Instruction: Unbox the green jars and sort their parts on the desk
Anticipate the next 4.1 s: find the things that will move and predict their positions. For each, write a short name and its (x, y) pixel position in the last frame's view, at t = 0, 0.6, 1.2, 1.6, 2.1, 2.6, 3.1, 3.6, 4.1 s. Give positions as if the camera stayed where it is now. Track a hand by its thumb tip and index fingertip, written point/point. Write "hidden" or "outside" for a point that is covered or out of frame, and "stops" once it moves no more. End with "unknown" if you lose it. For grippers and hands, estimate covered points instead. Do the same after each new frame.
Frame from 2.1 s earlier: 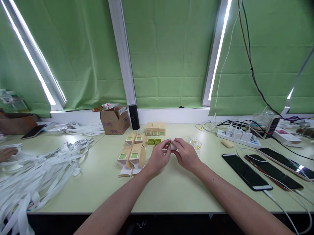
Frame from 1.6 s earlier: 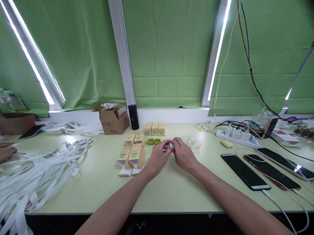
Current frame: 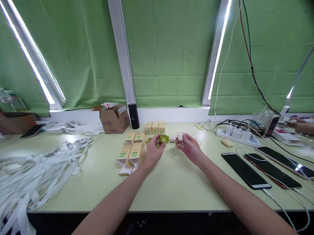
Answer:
green jar lid: (164, 139) (163, 138) (162, 137) (161, 136) (162, 136) (162, 136) (167, 137) (171, 141) (173, 141)
white inner cap: (181, 136) (181, 139) (176, 141) (173, 142) (172, 144) (173, 144) (173, 144) hidden hidden
left hand: (165, 143)/(162, 135) (165, 142)/(161, 134) (164, 141)/(160, 133) (162, 140)/(159, 133) (163, 141)/(159, 133) (164, 141)/(160, 134) (164, 137)/(166, 138) (167, 139)/(174, 151) (168, 143)/(167, 137)
right hand: (183, 134)/(180, 136) (178, 143)/(179, 132) (180, 144)/(174, 139) (177, 144)/(171, 141) (177, 146)/(172, 142) (179, 144)/(173, 137) (169, 146)/(170, 136) (172, 146)/(172, 137) (173, 146)/(174, 135)

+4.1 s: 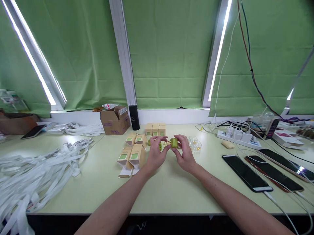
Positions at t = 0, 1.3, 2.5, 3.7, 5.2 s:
green jar lid: (174, 142) (173, 146) (171, 143) (172, 149) (169, 144)
left hand: (169, 145)/(168, 139) (169, 146)/(169, 148) (171, 147)/(170, 139) (173, 152)/(175, 145) (171, 147)/(169, 139)
right hand: (174, 147)/(174, 137) (173, 150)/(171, 141) (176, 146)/(175, 137) (177, 148)/(173, 150) (181, 145)/(177, 145)

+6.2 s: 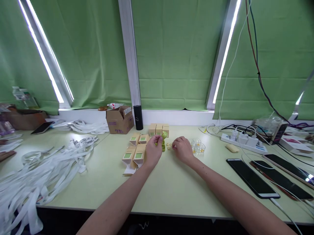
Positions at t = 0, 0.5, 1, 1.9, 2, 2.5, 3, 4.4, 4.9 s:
green jar lid: (162, 136) (162, 136) (162, 137) (163, 152) (162, 155) stops
left hand: (162, 136)/(162, 139) (161, 135)/(161, 140) (158, 139)/(160, 140) (159, 153)/(159, 158) (158, 157)/(158, 162) (160, 158)/(159, 163) (152, 141)/(153, 143) (154, 141)/(154, 145) (158, 148)/(157, 153)
right hand: (176, 147)/(173, 149) (175, 149)/(172, 149) (172, 165)/(170, 166) (172, 165)/(169, 165) (172, 165)/(169, 165) (172, 165)/(169, 165) (173, 160)/(171, 162) (168, 135)/(168, 130) (170, 129)/(171, 124)

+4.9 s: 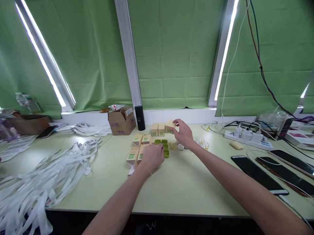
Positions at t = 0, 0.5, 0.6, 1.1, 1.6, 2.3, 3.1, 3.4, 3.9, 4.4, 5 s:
tan carton with green label: (170, 127) (179, 158) (179, 159) (179, 158) (180, 157) (178, 157) (179, 152) (179, 150) (177, 147) (178, 149) (178, 150)
left hand: (161, 148)/(160, 153) (166, 148)/(168, 150) (167, 150)/(171, 148) (171, 151)/(179, 143) (169, 153)/(176, 143) (176, 163)/(177, 145) (181, 158)/(175, 145) (175, 154)/(177, 145) (172, 152)/(177, 148) (175, 154)/(180, 149) (177, 156)/(175, 145)
right hand: (172, 128)/(173, 124) (182, 160)/(180, 150) (182, 160)/(180, 150) (185, 162)/(181, 149) (189, 154)/(185, 147) (190, 154)/(184, 145) (189, 153)/(185, 145) (186, 152)/(186, 141) (181, 153)/(178, 139) (182, 156)/(181, 143) (188, 148)/(189, 138)

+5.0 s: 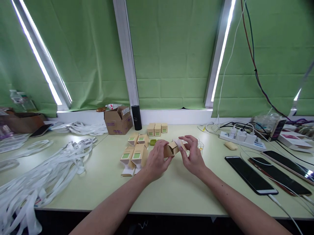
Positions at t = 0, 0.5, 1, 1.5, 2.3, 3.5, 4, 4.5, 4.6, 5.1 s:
tan carton with green label: (171, 149) (170, 149) (169, 149) (169, 149) (169, 149) (163, 137) (166, 142) (171, 144) (173, 142) (173, 141)
clear jar with green lid: hidden (171, 148) (171, 148) (171, 148) (175, 148) (177, 158) stops
left hand: (171, 155)/(169, 144) (172, 154)/(172, 144) (171, 153)/(170, 138) (169, 154)/(169, 139) (169, 153)/(173, 142) (159, 138)/(155, 132) (161, 140)/(162, 136) (166, 142)/(167, 137) (166, 144)/(166, 136) (170, 151)/(168, 138)
right hand: (181, 148)/(183, 138) (188, 145)/(183, 139) (183, 149)/(177, 145) (178, 153)/(175, 148) (178, 146)/(179, 149) (179, 153)/(179, 154) (177, 147)/(176, 146) (177, 146)/(178, 140) stops

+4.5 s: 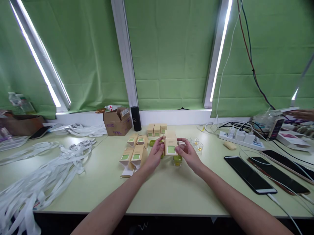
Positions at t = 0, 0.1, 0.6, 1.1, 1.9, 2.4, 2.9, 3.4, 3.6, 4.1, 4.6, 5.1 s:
tan carton with green label: (171, 144) (173, 142) (173, 142) (172, 143) (172, 144) (172, 144) (173, 143) (173, 143) (173, 143) (175, 141) (174, 141) (176, 139)
left hand: (165, 143)/(166, 137) (166, 145)/(165, 137) (170, 152)/(167, 138) (170, 152)/(167, 138) (168, 155)/(168, 139) (169, 155)/(169, 139) (168, 158)/(168, 139) (171, 152)/(169, 138) (172, 153)/(169, 139) (171, 158)/(169, 138) (171, 151)/(169, 138) (169, 155)/(170, 137)
right hand: (176, 147)/(177, 141) (178, 144)/(179, 140) (176, 145)/(177, 139) (174, 147)/(175, 141) (174, 149)/(175, 143) (173, 150)/(175, 143) (176, 147)/(175, 142) (176, 147)/(176, 142) (176, 147)/(176, 142) (178, 145)/(177, 142) (177, 146)/(176, 142) (181, 142)/(177, 141)

